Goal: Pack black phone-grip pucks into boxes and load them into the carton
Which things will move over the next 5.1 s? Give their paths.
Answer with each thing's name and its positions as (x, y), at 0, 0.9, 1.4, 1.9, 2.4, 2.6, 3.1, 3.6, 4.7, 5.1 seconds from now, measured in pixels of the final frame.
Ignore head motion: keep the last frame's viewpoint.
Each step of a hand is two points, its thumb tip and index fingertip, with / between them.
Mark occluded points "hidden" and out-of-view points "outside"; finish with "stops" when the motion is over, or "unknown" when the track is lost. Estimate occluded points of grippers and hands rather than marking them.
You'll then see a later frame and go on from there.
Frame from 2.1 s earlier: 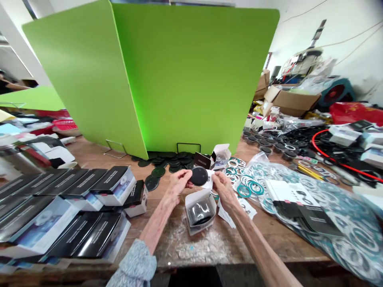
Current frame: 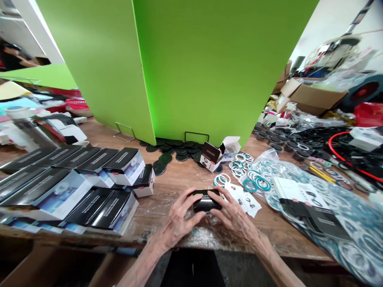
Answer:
black product box: (206, 202) (208, 208) (72, 202) (74, 196) stops
black product box: (211, 157) (211, 157) (211, 157) (211, 157) (195, 187) (206, 198) (204, 199) (204, 199) (201, 197) (201, 196)
white instruction leaflet: hidden hidden hidden hidden (233, 197) (233, 199) (234, 201) (232, 172) hidden hidden
left hand: (201, 211)/(202, 196) (195, 219)/(200, 208) (58, 222)/(47, 212) (175, 225)/(176, 216) unknown
right hand: (214, 211)/(209, 194) (216, 212)/(207, 198) (89, 210)/(86, 184) (217, 160)/(220, 155) (194, 198)/(191, 193) (234, 199)/(235, 190) (241, 200)/(242, 193) (239, 173)/(238, 174) (211, 198)/(198, 188) (205, 199)/(200, 190)

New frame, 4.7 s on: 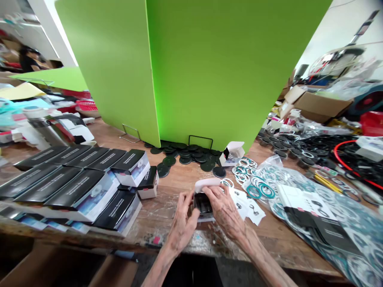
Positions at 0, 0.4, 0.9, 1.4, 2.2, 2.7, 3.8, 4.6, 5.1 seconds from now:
black product box: (205, 201) (205, 201) (211, 203) (210, 211) (206, 207) (205, 207) (104, 197) stops
black product box: (232, 155) (232, 155) (232, 155) (232, 155) (232, 155) (232, 155) (230, 155) (209, 201) (209, 201)
left hand: (196, 208)/(199, 190) (198, 205)/(199, 188) (198, 213)/(203, 199) (201, 220)/(199, 200) (195, 210)/(203, 203) (196, 218)/(198, 209) (186, 220)/(188, 220) (189, 188)/(191, 173) (199, 149)/(193, 144)
right hand: (216, 203)/(203, 192) (210, 203)/(204, 194) (223, 209)/(219, 199) (217, 223)/(214, 207) (219, 217)/(210, 205) (214, 213)/(212, 196) (239, 150)/(242, 151) (239, 206)/(235, 195) unknown

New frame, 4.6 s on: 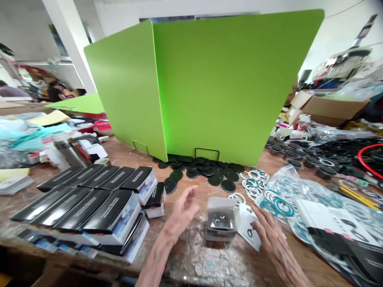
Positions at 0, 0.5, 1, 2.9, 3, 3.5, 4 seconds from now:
black product box: (221, 221) (221, 221) (221, 221) (217, 230) (218, 235) (215, 232) (214, 232)
left hand: (198, 206)/(199, 188) (206, 161)/(200, 157) unknown

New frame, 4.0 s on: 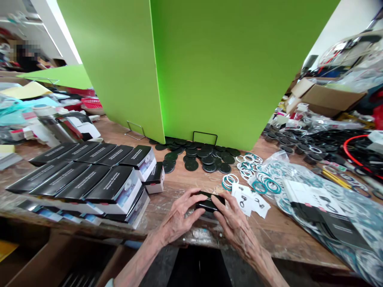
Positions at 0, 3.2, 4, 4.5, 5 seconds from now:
right hand: (219, 213)/(212, 197) (260, 151)/(262, 146) (284, 159)/(280, 152) (306, 147)/(311, 146) (314, 139)/(318, 137)

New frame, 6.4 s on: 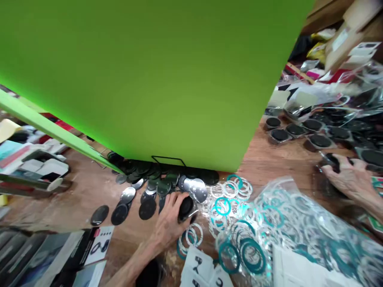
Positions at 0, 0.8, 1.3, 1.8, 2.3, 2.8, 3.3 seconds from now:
black puck in clear tray: (187, 207) (161, 228) hidden hidden hidden (147, 235) (147, 235)
black puck in clear tray: (330, 164) (199, 209) hidden hidden hidden (193, 221) (193, 221)
black puck in clear tray: (279, 136) (279, 136) (279, 136) (276, 134) (280, 153) (209, 244) outside
black puck in clear tray: hidden hidden (321, 133) (304, 138) (297, 131) (262, 172) (171, 280)
left hand: (188, 215)/(191, 197) (158, 232)/(165, 215) (246, 202)/(248, 191) (281, 141)/(279, 130) (283, 160)/(273, 145) (257, 246)/(251, 226) outside/(109, 281)
right hand: (323, 161)/(330, 154) (195, 232)/(189, 210) (301, 164)/(298, 155) (292, 141)/(298, 131) (287, 132)/(296, 129) unknown

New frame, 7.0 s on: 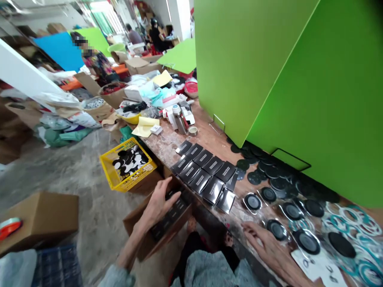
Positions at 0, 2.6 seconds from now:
left hand: (177, 190)/(173, 178) (158, 223)/(152, 230)
right hand: (248, 231)/(242, 227) (175, 207)/(179, 204)

